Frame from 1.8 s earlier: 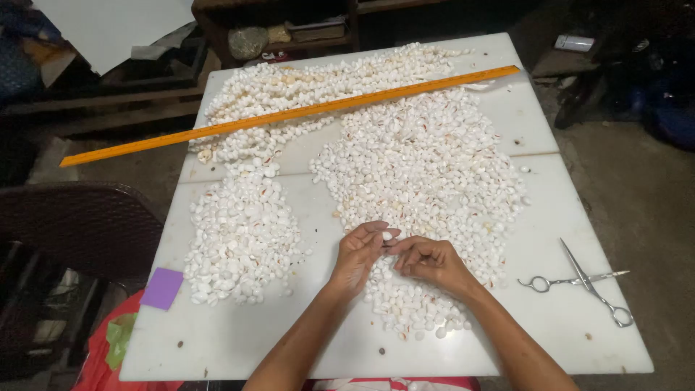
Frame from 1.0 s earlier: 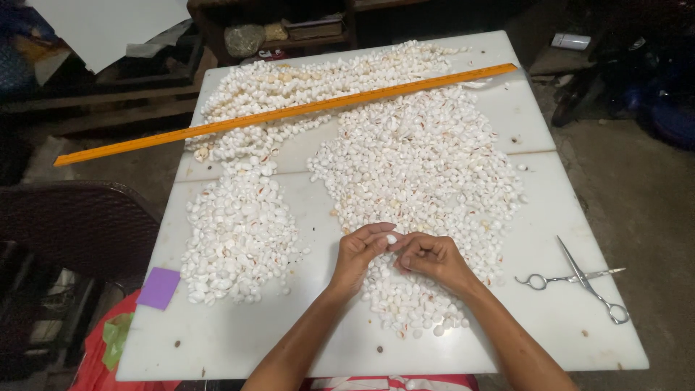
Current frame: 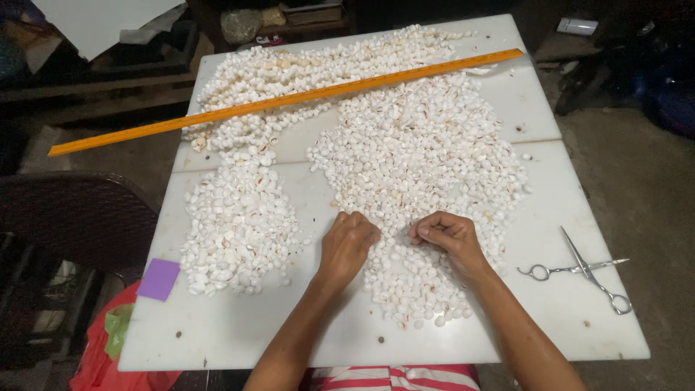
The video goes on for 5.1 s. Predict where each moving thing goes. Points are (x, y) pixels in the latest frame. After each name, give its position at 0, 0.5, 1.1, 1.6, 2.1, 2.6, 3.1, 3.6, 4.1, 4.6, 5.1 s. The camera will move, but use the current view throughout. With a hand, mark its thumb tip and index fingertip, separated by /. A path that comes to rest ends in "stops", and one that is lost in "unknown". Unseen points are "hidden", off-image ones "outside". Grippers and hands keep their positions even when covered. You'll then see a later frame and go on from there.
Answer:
thin clear nylon thread: (409, 230) (416, 225) (398, 242) (391, 242) (394, 244) (395, 244) (394, 242) (395, 243) (402, 238) (388, 220) (385, 219)
left hand: (376, 236)/(375, 238) (386, 261)/(381, 258) (389, 237)/(390, 232) (380, 224)/(386, 224) (385, 225)/(390, 225) (389, 227)/(393, 227) (385, 225)/(391, 225) (386, 226)/(391, 225) (398, 234)/(398, 229) (384, 221)/(384, 205) (387, 220)/(385, 215)
right hand: (418, 229)/(417, 230) (422, 225)/(422, 222) (404, 245)/(405, 243) (400, 260)/(402, 262) (396, 259)/(397, 258) (396, 258)/(400, 256) (396, 256)/(400, 254) (395, 257)/(398, 257) (399, 247)/(404, 246) (395, 239)/(400, 237) (381, 233)/(381, 222)

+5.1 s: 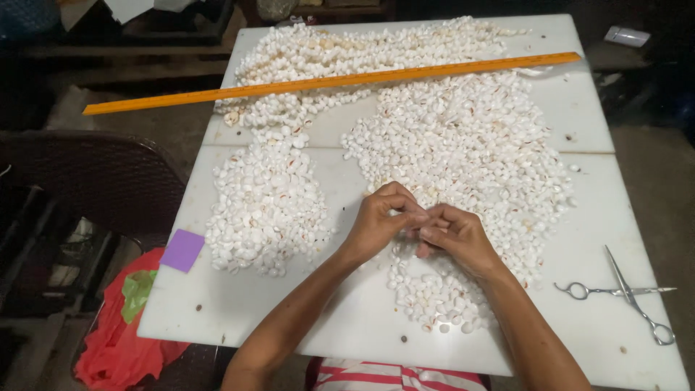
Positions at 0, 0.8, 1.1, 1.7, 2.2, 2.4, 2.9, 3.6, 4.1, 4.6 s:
small white shell: hidden hidden hidden hidden hidden hidden hidden hidden (379, 226) (395, 229)
thin clear nylon thread: (424, 218) (435, 219) (436, 219) (413, 237) (402, 240) (404, 241) (402, 239) (425, 224) (407, 237) (398, 239)
left hand: (426, 220)/(424, 214) (395, 249)/(396, 243) (388, 236)/(386, 234) (400, 229)/(399, 216) (402, 225)/(401, 209) (405, 234)/(405, 216) (400, 232)/(401, 219) (356, 261)/(364, 248) (380, 230)/(379, 220) (392, 224)/(397, 221)
right hand: (417, 232)/(417, 221) (439, 219)/(440, 218) (440, 218)/(440, 217) (415, 240)/(416, 238) (406, 259)/(408, 258) (405, 258)/(406, 257) (407, 256)/(410, 257) (433, 228)/(435, 231) (411, 249)/(413, 250) (405, 260)/(407, 262)

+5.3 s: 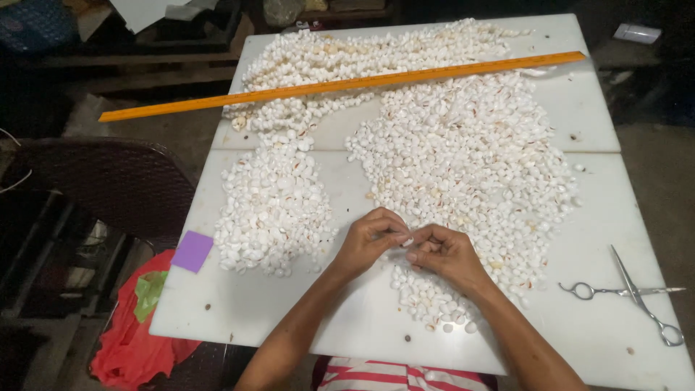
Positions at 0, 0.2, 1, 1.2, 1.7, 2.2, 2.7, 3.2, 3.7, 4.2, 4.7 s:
small white shell: hidden hidden (406, 228) (406, 214) (406, 220) (409, 226) (380, 209) (353, 193) (353, 193) (353, 193) hidden
small white shell: (367, 265) (367, 265) (367, 265) (367, 265) (367, 265) (367, 265) (367, 265) (374, 252) (386, 250) hidden hidden
thin clear nylon thread: (410, 239) (411, 236) (442, 227) (426, 235) (411, 244) (413, 237) (459, 216) (464, 212) (466, 211) (469, 209) (487, 208)
left hand: (408, 239)/(410, 234) (406, 234)/(409, 230) (409, 233)/(406, 227) (406, 222)/(408, 209) (405, 221)/(406, 205) (411, 231)/(413, 212) (328, 202)/(336, 197) (377, 263)/(374, 248) (386, 270)/(390, 251) (320, 202)/(319, 198) (340, 194)/(346, 192)
right hand: (409, 257)/(410, 243) (414, 250)/(414, 248) (445, 223)/(446, 222) (428, 233)/(430, 231) (413, 252)/(414, 247) (414, 248)/(415, 247) (468, 215)/(470, 217) (475, 211)/(478, 213) (476, 212)/(478, 212) (480, 210)/(482, 211) (497, 208)/(500, 209)

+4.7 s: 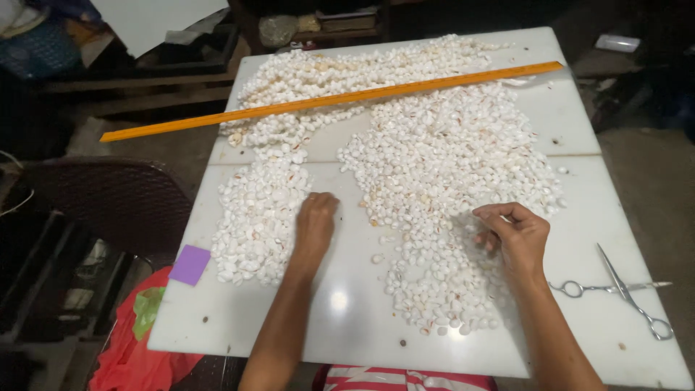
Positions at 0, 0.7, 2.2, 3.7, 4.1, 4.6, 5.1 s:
thin clear nylon thread: (472, 213) (462, 226) (435, 242) (466, 224) (466, 225) (428, 241) (430, 240)
left hand: (332, 205)/(338, 203) (426, 248)/(424, 243) (429, 228)/(432, 225) (432, 263)/(425, 258) (435, 249)/(432, 245) (420, 225)/(422, 217) (420, 226)/(420, 212)
right hand: (481, 212)/(485, 214) (467, 226)/(470, 227) (439, 260)/(441, 258) (471, 224)/(471, 223) (471, 224)/(469, 223) (435, 256)/(435, 256) (437, 254)/(439, 257)

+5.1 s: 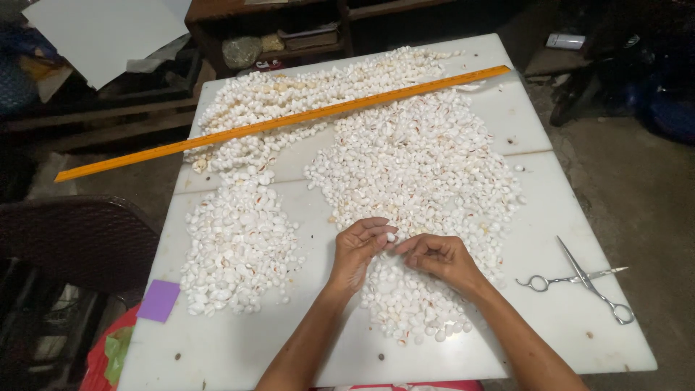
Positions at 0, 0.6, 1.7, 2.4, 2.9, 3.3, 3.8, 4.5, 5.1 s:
small white shell: hidden hidden hidden (383, 245) (381, 248) (382, 251) (382, 253) (386, 257) (389, 259)
thin clear nylon thread: (395, 248) (399, 251) (416, 238) (396, 261) (386, 263) (383, 261) (384, 262) (389, 266) (392, 265)
left hand: (386, 235)/(386, 221) (394, 241)/(393, 228) (392, 272)/(387, 271) (381, 247)/(383, 237) (376, 247)/(378, 242) (381, 256)/(378, 239) (382, 256)/(380, 237) (384, 257)/(383, 236) (388, 261)/(389, 244)
right hand: (403, 261)/(406, 264) (402, 263)/(404, 262) (419, 235)/(419, 233) (395, 261)/(395, 260) (390, 274)/(392, 274) (388, 277)/(390, 279) (390, 274)/(390, 274) stops

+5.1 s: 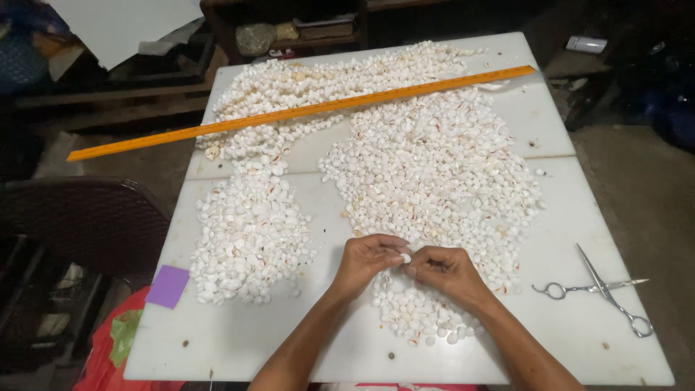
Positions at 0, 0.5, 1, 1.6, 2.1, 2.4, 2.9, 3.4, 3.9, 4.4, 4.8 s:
small white shell: hidden hidden hidden (389, 231) (394, 243) (397, 248) (399, 248) (402, 249) (396, 243) (401, 246) (395, 241)
thin clear nylon thread: (408, 264) (418, 243) (435, 234) (430, 243) (398, 255) (399, 258) (401, 258) (403, 259) (403, 254) stops
left hand: (404, 259)/(406, 242) (415, 240)/(416, 234) (393, 249)/(394, 251) (390, 239)/(390, 228) (390, 238)/(396, 232) (392, 241)/(400, 238) (396, 242)/(403, 237) (398, 243)/(404, 238) (393, 244)/(396, 237) (397, 246)/(401, 240) (390, 242)/(396, 236)
right hand: (404, 272)/(404, 271) (420, 257)/(417, 254) (440, 233)/(439, 231) (434, 243)/(433, 241) (399, 272)/(401, 273) (398, 271)/(399, 271) (397, 268)/(397, 266) (401, 264)/(401, 261) (404, 266)/(403, 266) (404, 265)/(405, 266) (408, 263)/(408, 263)

